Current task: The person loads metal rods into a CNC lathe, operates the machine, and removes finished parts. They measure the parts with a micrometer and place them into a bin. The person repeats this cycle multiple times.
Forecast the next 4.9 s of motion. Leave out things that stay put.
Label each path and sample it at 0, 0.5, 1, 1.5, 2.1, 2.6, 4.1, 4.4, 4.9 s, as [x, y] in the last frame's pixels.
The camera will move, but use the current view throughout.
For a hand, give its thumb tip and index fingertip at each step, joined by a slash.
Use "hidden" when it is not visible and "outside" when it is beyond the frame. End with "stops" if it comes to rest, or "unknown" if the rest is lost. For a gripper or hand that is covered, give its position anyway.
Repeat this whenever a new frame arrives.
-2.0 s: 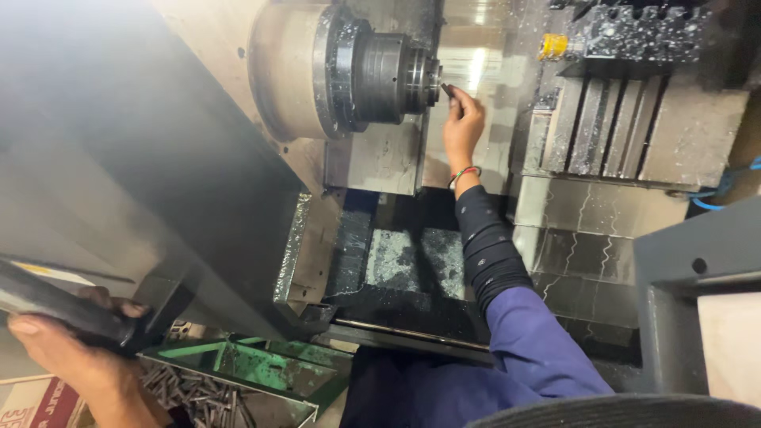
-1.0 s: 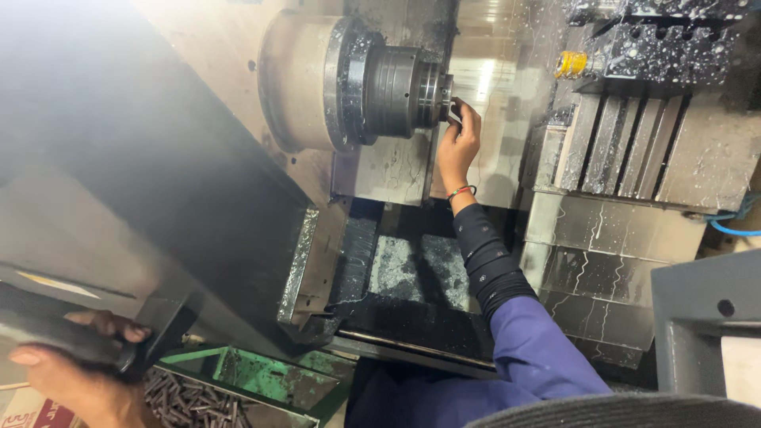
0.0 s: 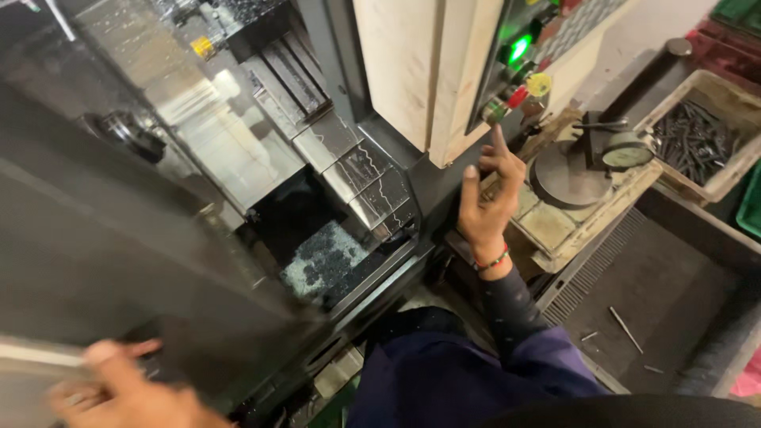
grey sliding lathe door with window: [101, 273] [185, 181] [173, 190] [235, 271] stops
small machined metal part: hidden [292, 216] [336, 201] [306, 313] outside outside outside outside outside
left hand: [110, 344]/[100, 378] [342, 191]/[304, 216] [382, 175]/[347, 197] [323, 295]/[311, 304] outside outside outside outside outside
right hand: [474, 167]/[488, 160] [484, 199]/[491, 193] [412, 257]/[412, 249] [361, 344]/[356, 337] outside outside outside outside outside

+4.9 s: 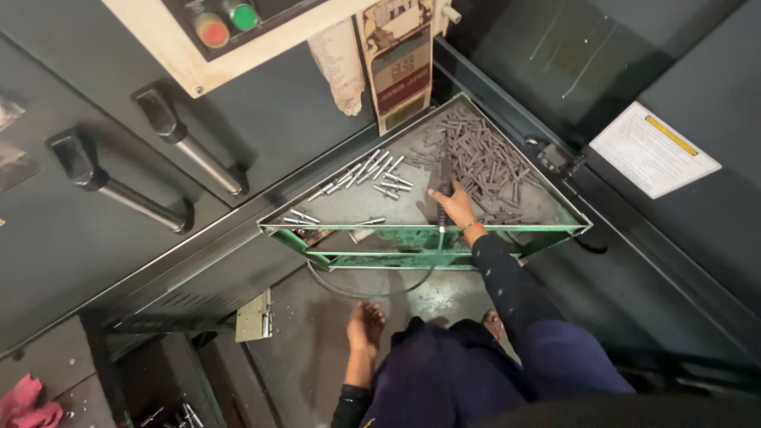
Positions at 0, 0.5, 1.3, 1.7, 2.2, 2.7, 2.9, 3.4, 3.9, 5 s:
small machined metal part: [367, 314] [435, 281] outside outside outside outside outside outside outside [653, 401]
black air blow gun with hose: [445, 178] [407, 198] hidden hidden hidden hidden hidden hidden hidden hidden
left hand: [358, 290]/[370, 288] [438, 257]/[444, 259] [594, 318]/[592, 309] [579, 308]/[577, 295] [578, 309]/[578, 296] [580, 309]/[579, 296] [578, 307]/[577, 293] [589, 309]/[587, 294] [617, 339]/[622, 334] [663, 420]/[664, 422]
right hand: [420, 182]/[444, 169] [454, 259]/[459, 242] outside outside outside outside outside outside outside outside

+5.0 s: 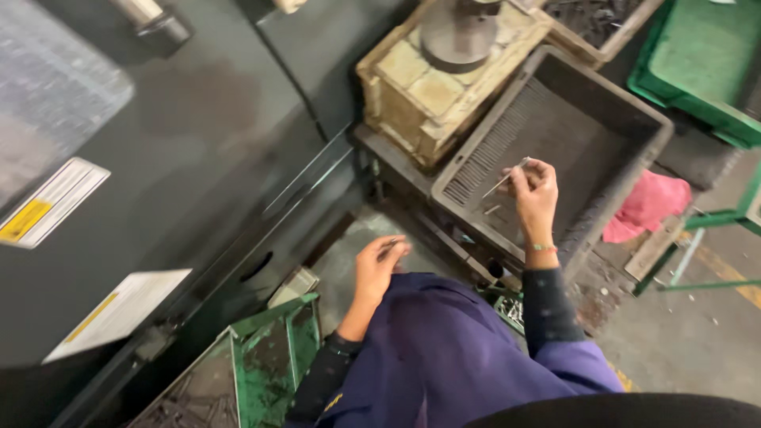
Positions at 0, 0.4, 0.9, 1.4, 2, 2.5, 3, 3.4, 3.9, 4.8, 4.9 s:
small machined metal part: [388, 250] [408, 240] [406, 236] [408, 239] [400, 258] [401, 255] [413, 248] [414, 246] [403, 236] stops
long steel gauge pin: [504, 180] [436, 211] [423, 225] [449, 215] [540, 194] stops
short steel gauge pin: [492, 209] [492, 209] [492, 209] [492, 212] [491, 214] [483, 197] [426, 243] [423, 244] [417, 246] stops
left hand: [401, 246]/[403, 239] [418, 241]/[415, 230] [409, 240]/[411, 228] [406, 243]/[409, 233] [408, 258]/[406, 247] [410, 254]/[408, 244] [415, 251]/[416, 242] [408, 251]/[410, 239] [394, 228]/[399, 224] stops
right hand: [516, 167]/[525, 159] [447, 203]/[456, 180] [424, 235]/[433, 214] [464, 213]/[476, 195] [500, 215]/[494, 208] [485, 202]/[483, 195] [433, 241]/[431, 237] [436, 243]/[426, 239] [423, 247]/[427, 245] stops

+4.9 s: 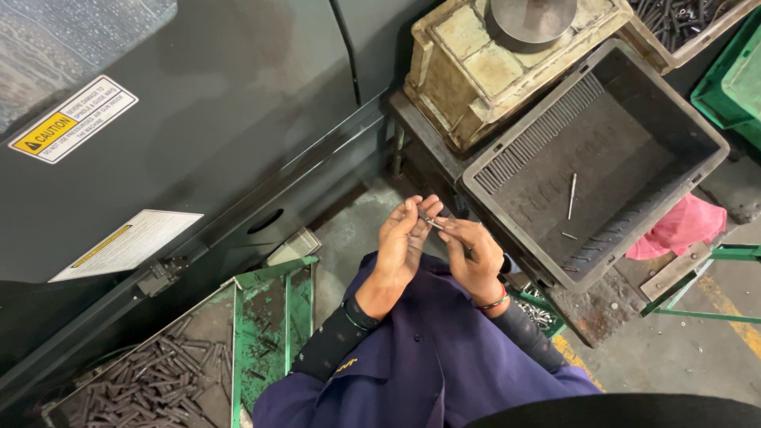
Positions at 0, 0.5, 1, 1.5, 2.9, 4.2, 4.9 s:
small machined metal part: [417, 213] [407, 205] [442, 222] [443, 212] [332, 350] hidden hidden
short steel gauge pin: [436, 225] [449, 226] [452, 223] [518, 210] hidden hidden hidden
left hand: [409, 204]/[418, 199] [408, 200]/[413, 195] [432, 222]/[442, 210] [446, 214]/[448, 208] [331, 326]/[325, 321] outside outside
right hand: [444, 229]/[449, 227] [454, 228]/[463, 225] [456, 226]/[462, 220] [516, 210]/[521, 199] [341, 290]/[328, 287] outside outside

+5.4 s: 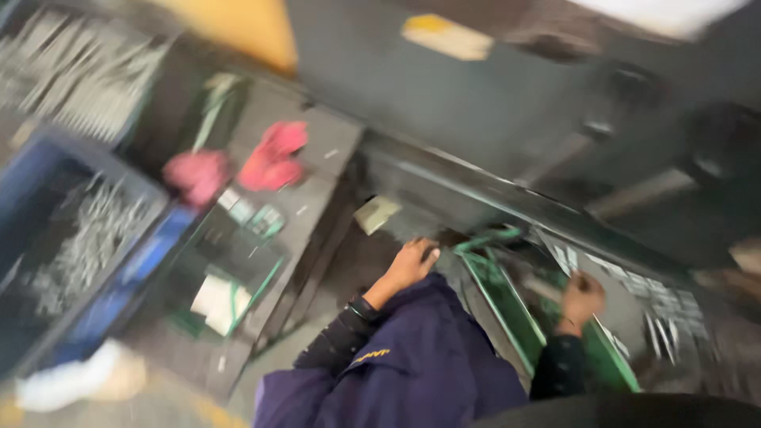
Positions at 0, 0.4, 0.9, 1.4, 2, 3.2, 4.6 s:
crumpled pink-red rag: [274, 157] [274, 157] [274, 157] [274, 157] [378, 216] hidden hidden
left hand: [438, 251]/[436, 242] [311, 253]/[307, 249] [281, 233]/[261, 220] [299, 196]/[279, 172] [370, 229]/[369, 216] [575, 97]/[572, 122] [553, 98]/[555, 124]
right hand: [577, 257]/[583, 260] [585, 255]/[591, 257] [519, 293]/[525, 290] [436, 323]/[444, 318] [430, 336]/[438, 329] [534, 370]/[546, 368] [595, 310]/[603, 312]

